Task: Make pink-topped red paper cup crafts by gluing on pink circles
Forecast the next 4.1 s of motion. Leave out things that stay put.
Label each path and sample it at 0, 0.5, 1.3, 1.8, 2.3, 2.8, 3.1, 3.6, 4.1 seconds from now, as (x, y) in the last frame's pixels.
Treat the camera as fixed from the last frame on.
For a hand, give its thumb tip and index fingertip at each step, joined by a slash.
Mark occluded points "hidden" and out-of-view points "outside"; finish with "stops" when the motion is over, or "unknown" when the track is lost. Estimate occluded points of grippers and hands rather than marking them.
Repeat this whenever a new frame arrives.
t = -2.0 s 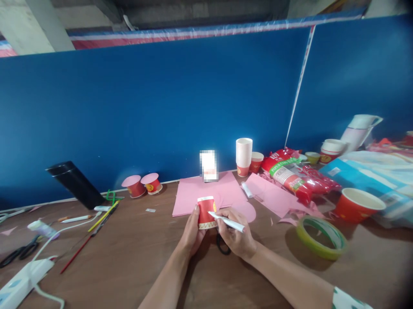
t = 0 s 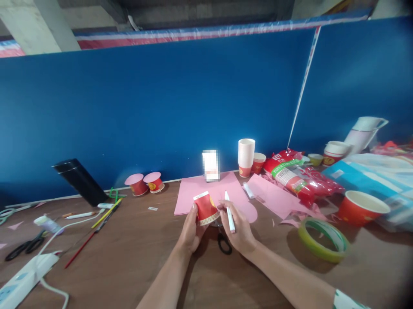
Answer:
red paper cup: (206, 209) (205, 206) (205, 203) (207, 201) (205, 199) (208, 200) (207, 201) (205, 202) (190, 203)

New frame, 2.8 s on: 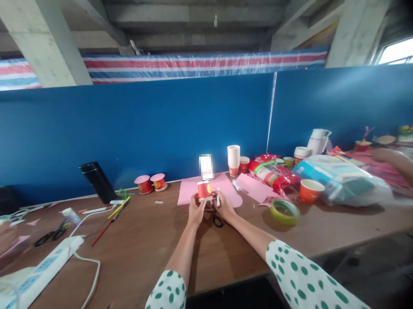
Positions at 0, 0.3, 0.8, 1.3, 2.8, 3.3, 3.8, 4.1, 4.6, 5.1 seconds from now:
red paper cup: (205, 191) (204, 191) (202, 192) (191, 193) (199, 193) (202, 194) (199, 196) (195, 196) (189, 196) (191, 196)
white marker pen: (218, 198) (219, 199) (219, 199) (219, 201) (218, 203) (219, 202) (217, 203) (221, 199) (233, 193) (224, 193)
left hand: (206, 198)/(200, 193) (205, 199)/(201, 193) (208, 199)/(199, 193) (185, 195)/(195, 194) (202, 201)/(201, 194) (208, 203)/(205, 195) (206, 202)/(203, 196) (201, 199)/(200, 196) (193, 197)/(195, 195) (196, 197)/(197, 196)
right hand: (215, 200)/(211, 193) (216, 200)/(212, 193) (216, 200)/(212, 193) (215, 201)/(212, 195) (214, 202)/(210, 198) (215, 201)/(211, 198) (214, 203)/(210, 199) (218, 199)/(215, 194) (230, 195)/(229, 184) (226, 199)/(224, 184)

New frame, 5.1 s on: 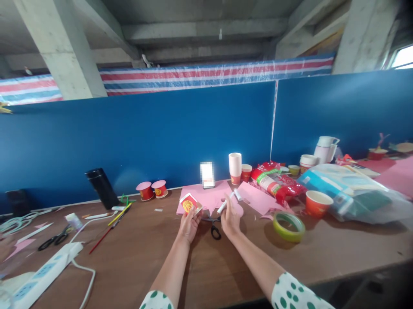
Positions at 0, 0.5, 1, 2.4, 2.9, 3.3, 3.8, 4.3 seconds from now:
red paper cup: (190, 205) (192, 206) (189, 207) (175, 225) stops
white marker pen: (225, 203) (219, 205) (218, 198) (225, 192) (226, 221) (241, 196) (245, 196) (223, 211)
left hand: (195, 207)/(196, 205) (197, 206)/(197, 205) (196, 208)/(191, 204) (180, 232)/(169, 217) (183, 243)/(172, 222) (221, 222)/(219, 208) (216, 218)/(216, 211) (213, 215)/(215, 210)
right hand: (226, 210)/(224, 193) (215, 212)/(214, 198) (220, 210)/(215, 197) (228, 195)/(227, 194) (231, 223)/(229, 222) (246, 198)/(246, 198) (241, 198)/(242, 197) (215, 215)/(217, 215)

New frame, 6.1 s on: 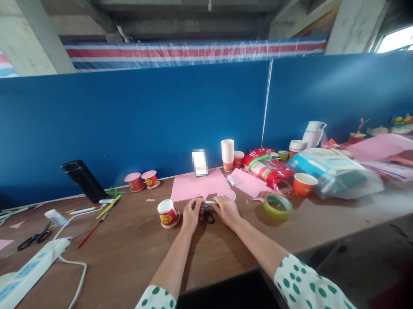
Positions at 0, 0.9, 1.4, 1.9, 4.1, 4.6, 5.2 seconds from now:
white marker pen: (210, 203) (209, 203) (235, 179) (236, 179) (244, 185) stops
black-handled scissors: (208, 212) (208, 212) (208, 212) (208, 212) (230, 188) stops
pink paper circle: (228, 195) (228, 195) (228, 195) (228, 195) (228, 195) (222, 202) (218, 212)
left hand: (202, 199)/(204, 202) (203, 199)/(204, 201) (200, 197)/(201, 197) (200, 198)/(203, 199) (196, 201)/(197, 196) (197, 201)/(199, 196) (203, 204)/(206, 200)
right hand: (211, 203)/(213, 203) (210, 203)/(212, 205) (237, 179)/(238, 178) (237, 178)/(239, 179) (234, 190)/(232, 184) (226, 201)/(229, 199) (225, 208)/(222, 203)

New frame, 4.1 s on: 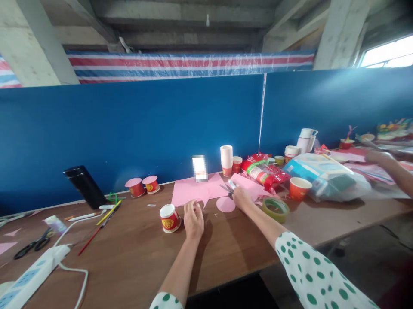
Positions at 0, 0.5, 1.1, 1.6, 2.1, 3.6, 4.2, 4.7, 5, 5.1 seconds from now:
pink paper circle: (225, 204) (223, 206) (219, 216) (219, 213) stops
glue stick: (232, 185) (232, 185) (232, 185) (232, 185) (231, 184) (214, 209) (213, 211) (206, 206) (204, 206) (203, 205)
left hand: (197, 205)/(198, 200) (199, 205)/(200, 201) (204, 208)/(207, 205) (214, 216)/(214, 210) (213, 216)/(213, 214) (215, 213)/(214, 206) (215, 213)/(215, 208) (208, 208)/(208, 202) (207, 207)/(205, 202) (207, 206)/(205, 202)
right hand: (233, 194)/(232, 188) (226, 205)/(229, 203) (225, 212)/(223, 207) (225, 212)/(220, 212) (232, 187)/(232, 184) (215, 202)/(216, 208) (236, 188)/(234, 188) (229, 200)/(229, 198) (226, 198)/(225, 191) (219, 201)/(217, 195)

